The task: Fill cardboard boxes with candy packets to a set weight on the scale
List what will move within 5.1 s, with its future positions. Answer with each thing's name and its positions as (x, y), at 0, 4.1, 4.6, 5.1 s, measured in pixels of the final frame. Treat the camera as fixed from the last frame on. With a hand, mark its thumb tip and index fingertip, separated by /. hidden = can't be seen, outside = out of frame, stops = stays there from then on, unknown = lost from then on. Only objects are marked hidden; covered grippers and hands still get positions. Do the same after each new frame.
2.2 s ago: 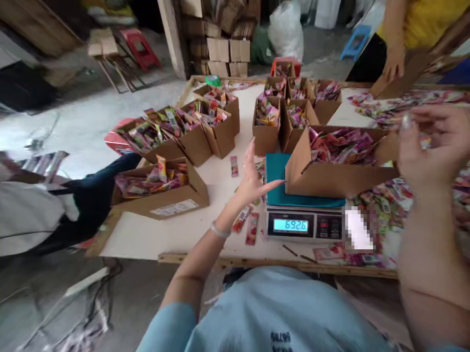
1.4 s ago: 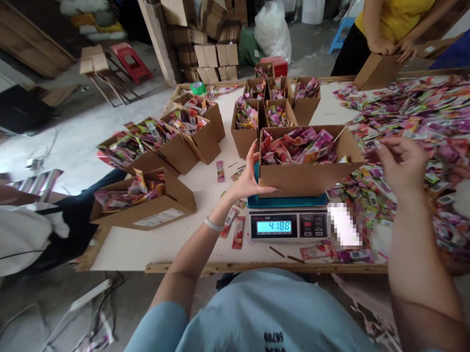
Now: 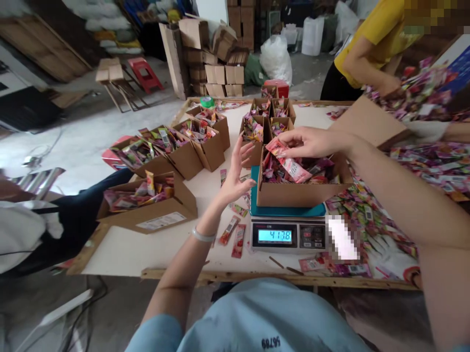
cardboard box of candy packets: (301, 178) hidden (128, 216) (128, 216)

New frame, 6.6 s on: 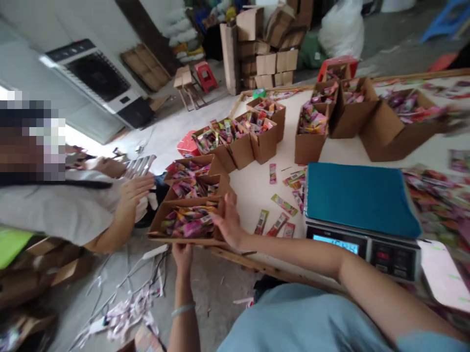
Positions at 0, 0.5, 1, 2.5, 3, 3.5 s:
cardboard box of candy packets: (187, 223) (199, 198) (199, 198) (199, 198) (199, 198) hidden
cardboard box of candy packets: (400, 125) (400, 125) (400, 125) hidden (196, 199) (196, 199)
labeled cardboard box of candy packets: (311, 133) (311, 133) (311, 133) (311, 133) (311, 133) (294, 132)
left hand: (189, 240)/(184, 232) (198, 213)/(158, 214) (334, 203)/(304, 145) unknown
right hand: (207, 215)/(222, 195) (263, 219)/(265, 186) unknown

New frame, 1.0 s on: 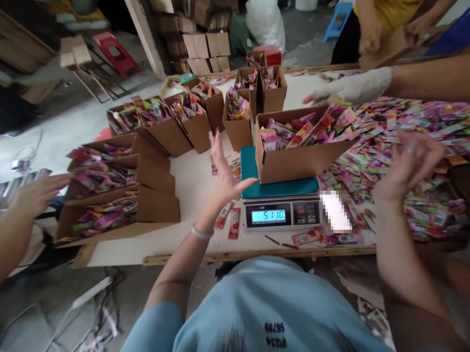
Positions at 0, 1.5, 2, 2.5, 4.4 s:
cardboard box of candy packets: (305, 146) hidden (114, 218) stops
labeled cardboard box of candy packets: (238, 118) (238, 118) (238, 118) (221, 126) hidden

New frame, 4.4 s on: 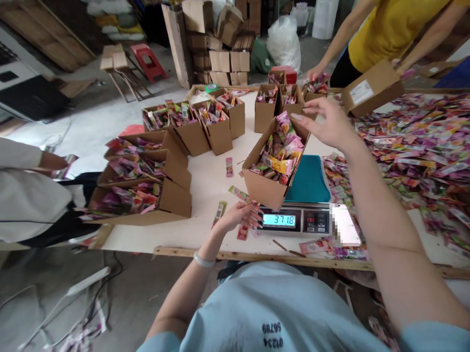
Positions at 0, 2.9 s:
right hand: (293, 121)/(299, 110) (377, 14)/(347, 37)

